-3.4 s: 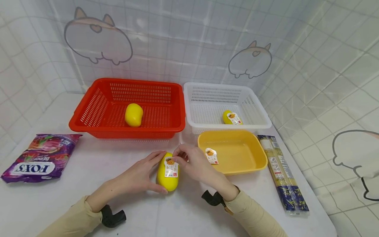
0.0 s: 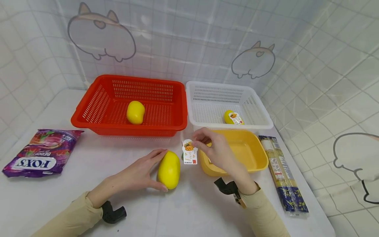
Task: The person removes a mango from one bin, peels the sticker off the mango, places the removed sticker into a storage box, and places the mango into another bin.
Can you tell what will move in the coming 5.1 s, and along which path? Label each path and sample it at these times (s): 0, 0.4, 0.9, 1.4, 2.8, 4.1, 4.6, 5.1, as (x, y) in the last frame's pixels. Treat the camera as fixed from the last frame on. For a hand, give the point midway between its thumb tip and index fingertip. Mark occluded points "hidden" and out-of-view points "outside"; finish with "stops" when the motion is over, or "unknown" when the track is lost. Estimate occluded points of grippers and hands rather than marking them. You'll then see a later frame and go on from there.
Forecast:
white fruit sticker: (189, 152) (197, 144) (201, 144) (210, 143) (225, 154) stops
right hand: (187, 144) (195, 140) (198, 146) (206, 146) (220, 155) stops

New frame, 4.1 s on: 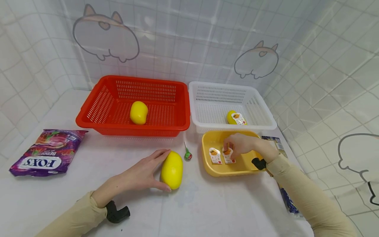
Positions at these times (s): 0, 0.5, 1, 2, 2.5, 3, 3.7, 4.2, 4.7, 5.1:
right hand: (224, 157) (225, 158) (224, 158) (226, 157) (228, 157) (227, 156) (217, 156) (198, 153) (179, 157) (173, 162)

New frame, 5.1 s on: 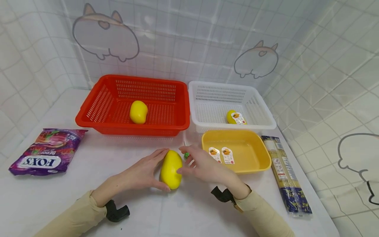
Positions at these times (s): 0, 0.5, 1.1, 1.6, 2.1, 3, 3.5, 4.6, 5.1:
yellow mango: (171, 170) (171, 170) (171, 170) (170, 170) (170, 171) (169, 171) (168, 172) (166, 167) (170, 160)
left hand: (164, 170) (164, 170) (159, 168) (148, 149) (109, 117) (80, 112) (79, 113) (79, 114) (82, 114)
right hand: (172, 162) (166, 165) (165, 165) (165, 165) (163, 166) (161, 167) (159, 169) (160, 163) (165, 155)

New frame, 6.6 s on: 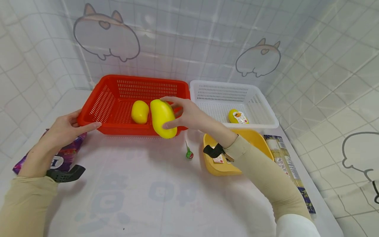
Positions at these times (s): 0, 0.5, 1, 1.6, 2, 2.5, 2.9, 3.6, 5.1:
yellow mango: (163, 118) (162, 110) (161, 105) (157, 101) (157, 100) (155, 101) (156, 103) (159, 112) (156, 114)
right hand: (155, 112) (152, 104) (151, 97) (148, 94) (147, 93) (146, 94) (147, 96) (150, 107) (151, 108)

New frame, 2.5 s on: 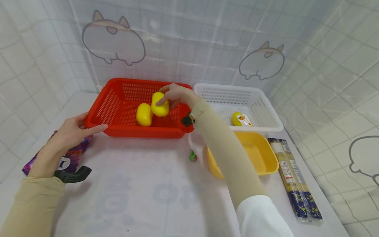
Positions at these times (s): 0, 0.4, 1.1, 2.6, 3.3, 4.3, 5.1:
yellow mango: (160, 104) (161, 106) (163, 115) (160, 116) stops
right hand: (151, 97) (152, 99) (154, 109) (155, 110) (156, 110) (157, 104) (168, 106)

